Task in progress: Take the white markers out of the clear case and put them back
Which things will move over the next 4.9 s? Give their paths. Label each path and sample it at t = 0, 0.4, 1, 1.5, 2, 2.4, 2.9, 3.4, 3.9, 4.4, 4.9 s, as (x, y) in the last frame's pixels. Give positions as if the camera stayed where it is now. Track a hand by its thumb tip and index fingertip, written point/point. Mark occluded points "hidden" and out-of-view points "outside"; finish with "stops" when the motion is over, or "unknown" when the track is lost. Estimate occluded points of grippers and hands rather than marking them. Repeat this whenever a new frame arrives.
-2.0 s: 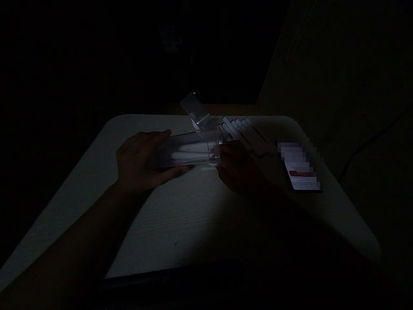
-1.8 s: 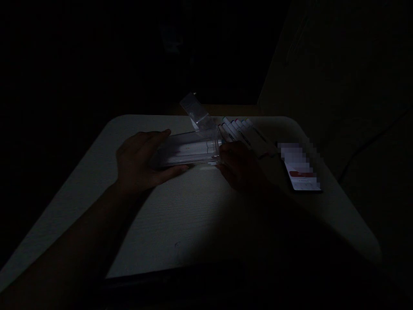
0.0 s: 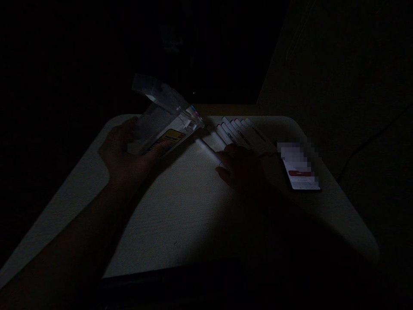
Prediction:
clear plastic marker case: (164, 128) (167, 129) (174, 138) (182, 148) (185, 149) (187, 152) (188, 153) (186, 152) (182, 148) (179, 146) (169, 136)
white marker with green cap: (212, 155) (217, 150) (227, 148) stops
white marker with orange cap: hidden hidden hidden hidden hidden hidden hidden hidden (196, 156) (205, 152) (228, 133)
left hand: (169, 147)/(136, 120) (170, 148)/(139, 119) (176, 158)/(150, 123) (183, 170)/(166, 130) (183, 169)/(167, 132) (184, 170)/(170, 133) (184, 170)/(172, 134) (183, 169)/(171, 133) (182, 169)/(166, 131) (181, 167)/(163, 128) unknown
right hand: (219, 167)/(216, 157) (212, 173)/(210, 160) (227, 156)/(222, 140) (217, 167)/(207, 154) (218, 164)/(210, 152) (219, 165)/(213, 152) (219, 168)/(215, 157) (220, 164)/(215, 158) (218, 165)/(212, 152) (221, 157)/(216, 148) (257, 140)/(253, 138)

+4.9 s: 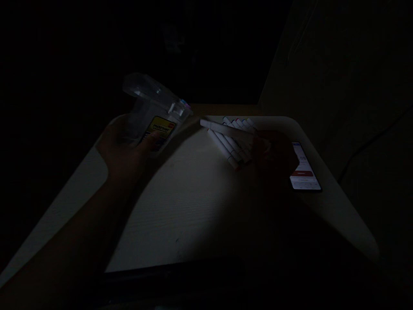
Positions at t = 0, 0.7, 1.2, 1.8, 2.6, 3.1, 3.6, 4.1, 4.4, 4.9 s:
clear plastic marker case: (169, 135) (157, 122) (168, 130) (178, 141) (183, 147) (176, 141) (157, 125) (164, 127) (165, 127) (170, 132)
white marker with orange cap: (227, 132) (209, 149) (216, 148) hidden hidden (219, 151) (219, 151) (216, 148) stops
white marker with pale blue cap: hidden hidden hidden hidden (196, 148) (212, 140) (228, 140) (211, 152) (209, 153) (209, 155)
right hand: (256, 139)/(252, 136) (218, 170)/(214, 160) (210, 174)/(208, 161) (228, 153)/(225, 128) (216, 163)/(214, 146) (236, 146)/(231, 139) (239, 149)/(239, 150) (226, 156)/(227, 142) (216, 163)/(220, 146) (212, 166)/(215, 148)

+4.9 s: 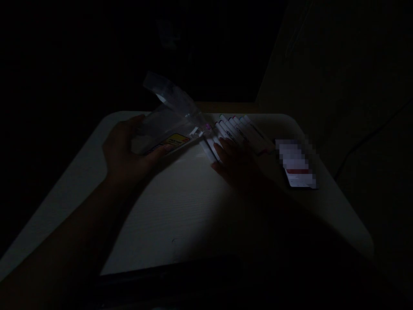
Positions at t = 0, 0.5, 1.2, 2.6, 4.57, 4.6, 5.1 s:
clear plastic marker case: (168, 130) (174, 137) (181, 147) (164, 131) (178, 139) stops
white marker with orange cap: (213, 149) (206, 162) stops
white marker with pink cap: hidden (193, 139) (193, 156) (214, 130) hidden hidden hidden
left hand: (171, 150)/(143, 118) (178, 159)/(155, 122) (183, 168)/(167, 129) (168, 151)/(141, 119) (180, 159)/(158, 123) stops
right hand: (212, 165)/(214, 146) (231, 146)/(225, 138) (218, 164)/(205, 148) (233, 146)/(226, 137) (249, 142)/(247, 138) (249, 143)/(247, 139) (243, 145)/(243, 140)

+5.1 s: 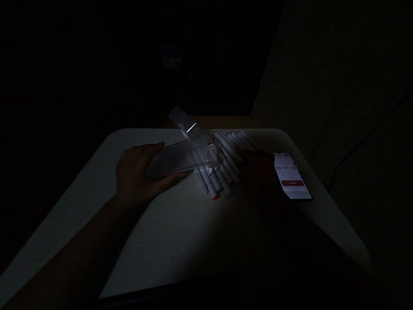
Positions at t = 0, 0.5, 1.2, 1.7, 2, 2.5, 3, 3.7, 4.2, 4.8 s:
white marker with green cap: (230, 148) (229, 151) (228, 155) (199, 165) (191, 166) (195, 164) stops
white marker with dark purple cap: hidden hidden (230, 157) (228, 156) (228, 156) (227, 155) (234, 151) (243, 141) (218, 156) (208, 158)

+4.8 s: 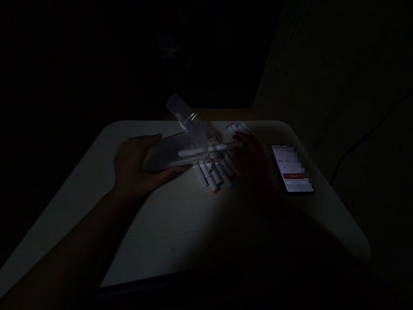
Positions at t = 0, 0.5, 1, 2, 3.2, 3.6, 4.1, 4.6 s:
white marker with pink cap: hidden hidden (229, 158) (237, 142) (222, 143) (193, 146) stops
white marker with dark purple cap: (206, 150) (195, 151) stops
right hand: (238, 150)/(234, 135) (221, 165)/(214, 139) (233, 157)/(228, 141) (245, 144)/(248, 130) (241, 142)/(242, 125) (227, 157)/(216, 138) (225, 161)/(214, 140) (226, 163)/(227, 155)

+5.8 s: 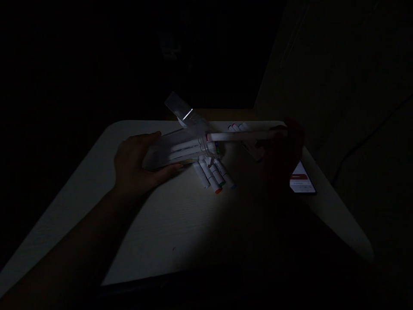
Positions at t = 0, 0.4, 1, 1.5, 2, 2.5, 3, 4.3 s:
white marker with red cap: (244, 136) (213, 153) (192, 159) stops
white marker with blue cap: (223, 171) (223, 171) (223, 171) (223, 171) (222, 167) (223, 160) (224, 159) (226, 153)
right hand: (279, 133)/(284, 116) (249, 145)/(246, 126) (232, 158)/(221, 144) (230, 160)/(226, 154) (221, 164)/(221, 156) (222, 165)/(224, 159) (224, 163)/(225, 160) (234, 158)/(229, 155)

